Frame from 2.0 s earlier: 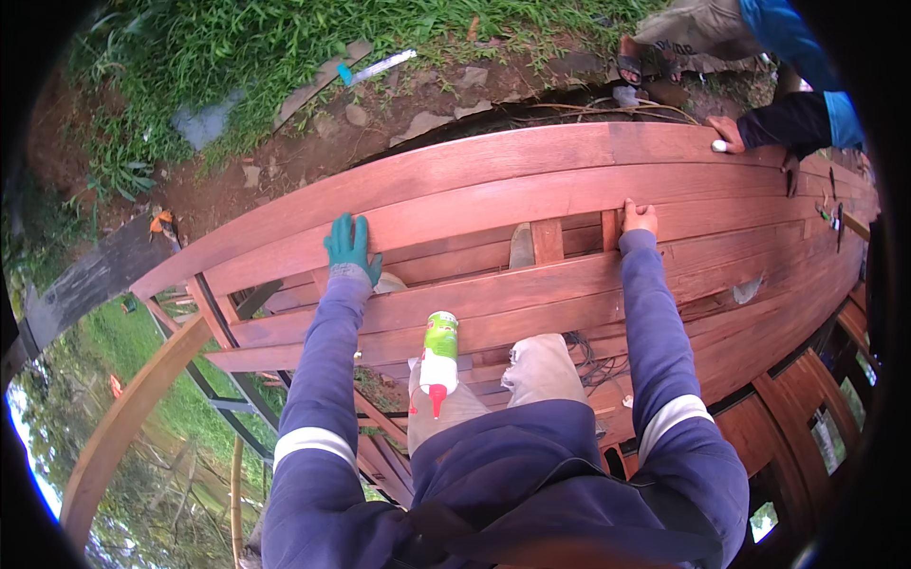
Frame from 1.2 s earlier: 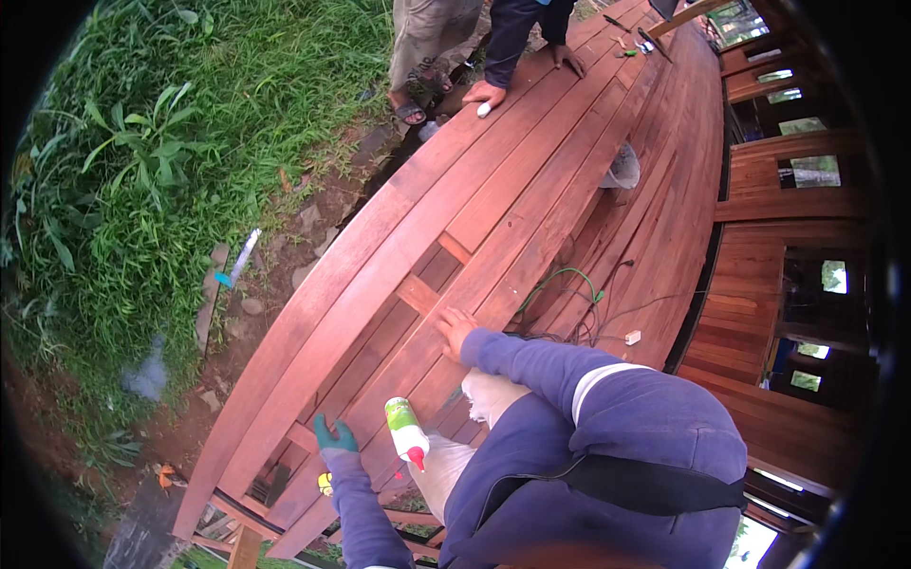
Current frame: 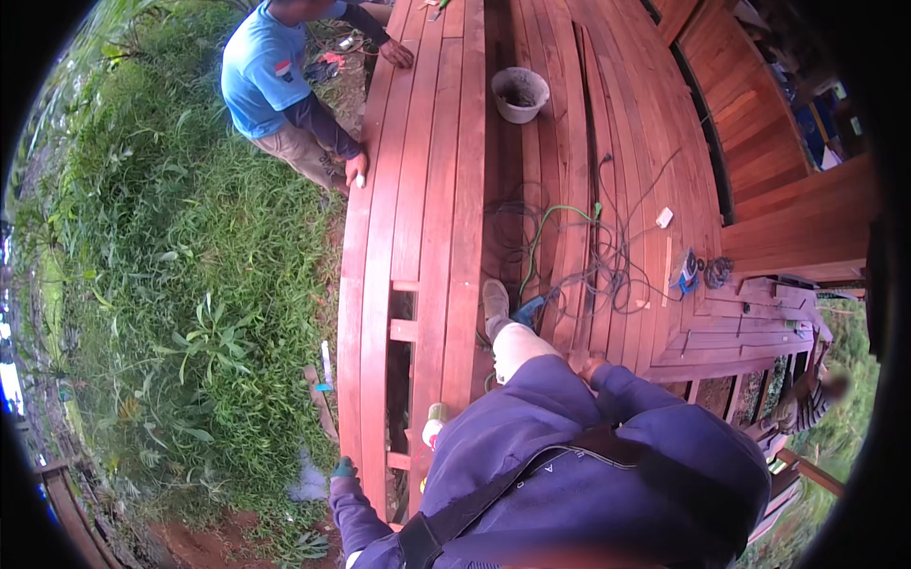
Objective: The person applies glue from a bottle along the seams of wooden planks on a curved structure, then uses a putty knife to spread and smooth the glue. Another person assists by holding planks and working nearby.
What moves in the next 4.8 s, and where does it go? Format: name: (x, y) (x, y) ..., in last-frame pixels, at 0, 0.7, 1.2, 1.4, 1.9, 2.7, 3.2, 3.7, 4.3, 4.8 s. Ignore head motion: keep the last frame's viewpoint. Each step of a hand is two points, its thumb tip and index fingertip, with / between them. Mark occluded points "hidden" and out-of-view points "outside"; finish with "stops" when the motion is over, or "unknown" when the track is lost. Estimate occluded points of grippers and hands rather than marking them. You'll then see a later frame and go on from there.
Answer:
green-handled chisel / putty knife: (441, 7) (441, 7) (441, 7) (441, 7) (441, 7) (434, 15) (403, 27) (392, 28) stops
left hand: (347, 455)/(349, 457) (442, 230)/(439, 235) (466, 188)/(462, 198) (475, 97)/(464, 104) (437, 73)/(422, 85) (430, 61)/(415, 68) (430, 58)/(414, 66) unknown
right hand: (575, 377)/(581, 375) (641, 349)/(643, 354) (625, 198)/(625, 199) (629, 111)/(633, 113) (529, 11)/(521, 7) (444, 1)/(435, 5) (405, 12)/(401, 18) (390, 15)/(387, 22) stops

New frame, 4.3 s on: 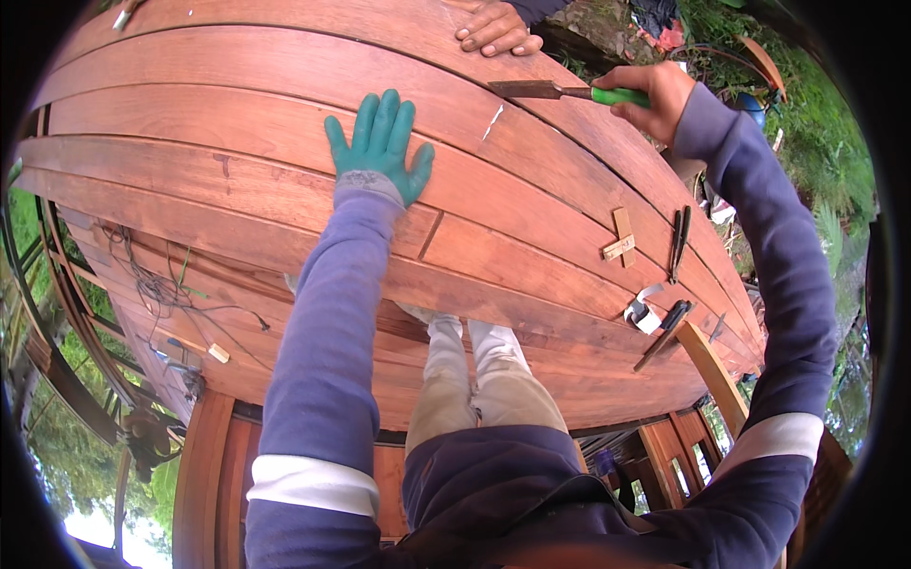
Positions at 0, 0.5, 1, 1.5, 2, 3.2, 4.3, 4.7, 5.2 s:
green-handled chisel / putty knife: (569, 92) (565, 92) (564, 130) (494, 247) (572, 161) (536, 185) (549, 125) stops
right hand: (611, 110)/(594, 87) (614, 105)/(600, 84) (609, 169)/(601, 139) (513, 288)/(519, 275) (605, 213)/(607, 188) (504, 185)/(512, 162) (578, 158)/(577, 139) (585, 149)/(581, 138) (581, 148)/(579, 138)

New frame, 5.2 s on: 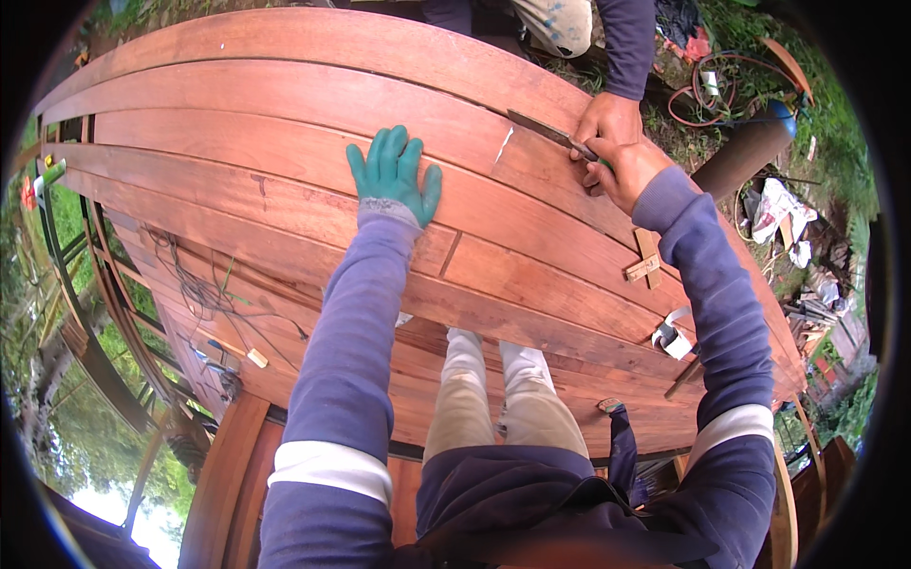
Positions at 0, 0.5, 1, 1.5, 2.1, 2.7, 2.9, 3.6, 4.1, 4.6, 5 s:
green-handled chisel / putty knife: (564, 139) (557, 140) (559, 140) (562, 157) (495, 231) (559, 156) (555, 152) (466, 248) (459, 253) stops
right hand: (595, 166)/(594, 156) (593, 167)/(585, 157) (583, 163)/(581, 153) (581, 185)/(586, 171) (494, 256)/(505, 241) (586, 191)/(583, 172) (582, 191)/(579, 170) (482, 271)/(490, 264) (470, 266)/(486, 259) stops

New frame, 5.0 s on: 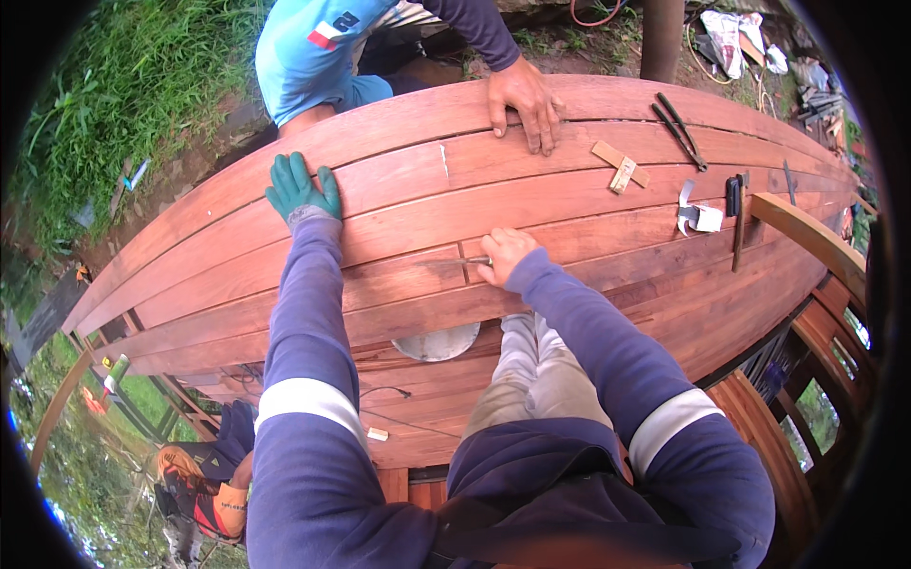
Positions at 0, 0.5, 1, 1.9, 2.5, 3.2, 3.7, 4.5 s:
green-handled chisel / putty knife: (471, 260) (472, 259) (468, 259) (467, 259) (463, 253) (537, 142) (477, 125) (471, 106)
left hand: (325, 169)/(295, 153) (326, 168)/(295, 152) (321, 169)/(291, 152) (321, 168)/(291, 153) (321, 170)/(287, 160) (389, 226)/(348, 223) unknown
right hand: (482, 265)/(491, 250) (484, 264)/(493, 250) (477, 265)/(487, 248) (478, 265)/(487, 248) (476, 257)/(486, 241) (578, 153)/(557, 134) (529, 116)/(489, 115) (513, 88)/(486, 86)

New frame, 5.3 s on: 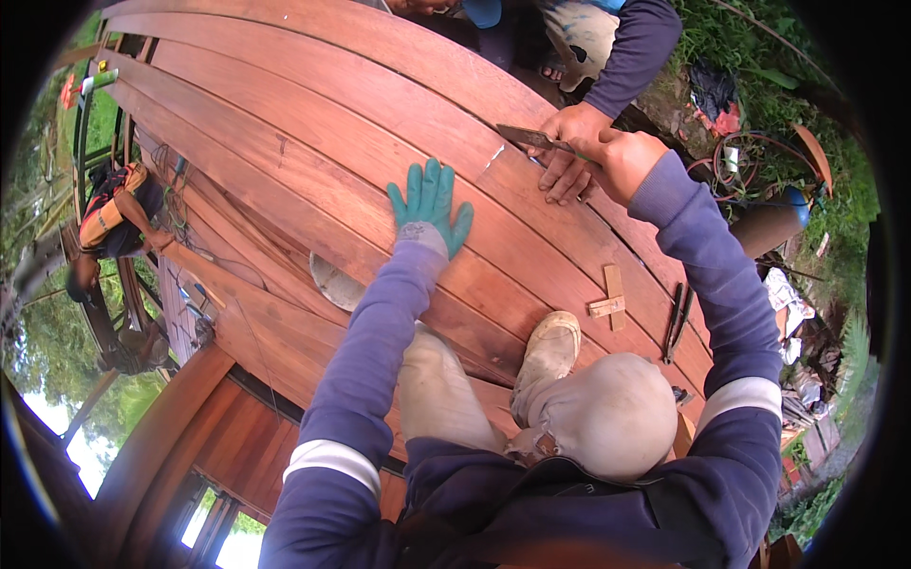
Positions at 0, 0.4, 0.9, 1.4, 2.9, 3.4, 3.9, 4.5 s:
green-handled chisel / putty knife: (555, 144) (548, 143) (542, 142) (541, 141) (541, 145) (540, 140) stops
left hand: (462, 207)/(443, 167) (398, 261)/(358, 224) (390, 268)/(359, 225) (391, 256)/(359, 221) (391, 266)/(357, 227) (390, 262)/(355, 223) stops
right hand: (596, 168)/(579, 143) (594, 168)/(574, 145) (597, 173)/(582, 151) (581, 173)/(576, 158) (589, 170)/(578, 154) (589, 165)/(583, 156) (588, 164)/(588, 159) (581, 161)/(563, 144)

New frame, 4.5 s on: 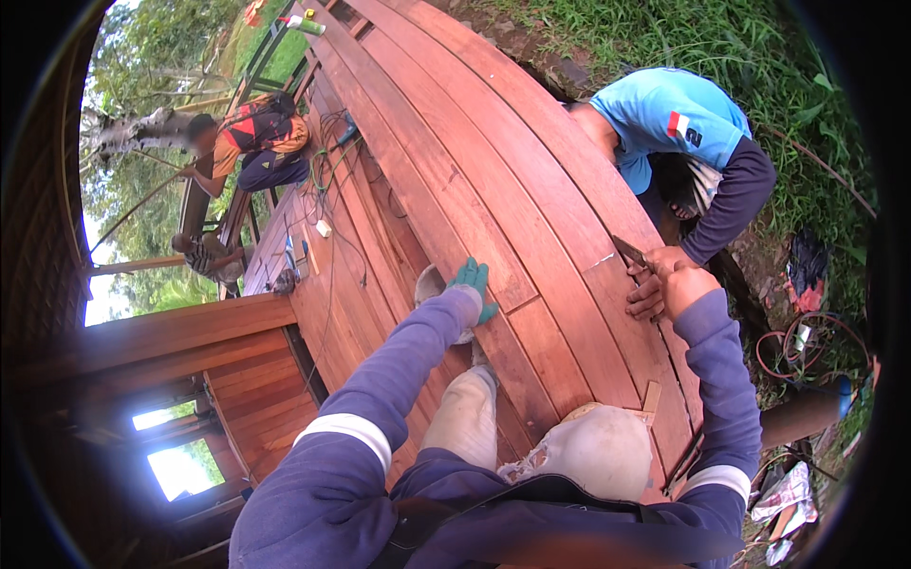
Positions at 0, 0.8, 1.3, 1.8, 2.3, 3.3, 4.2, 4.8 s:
green-handled chisel / putty knife: (639, 257) (640, 258) (646, 258) (644, 257) (650, 260) (576, 338) (576, 338) (580, 370)
right hand: (665, 288)/(658, 270) (667, 289)/(665, 273) (660, 290)/(662, 288) (659, 294)/(658, 279) (658, 302)/(656, 274) (582, 298)/(607, 267) (564, 326)/(572, 314) (629, 416)/(657, 411)

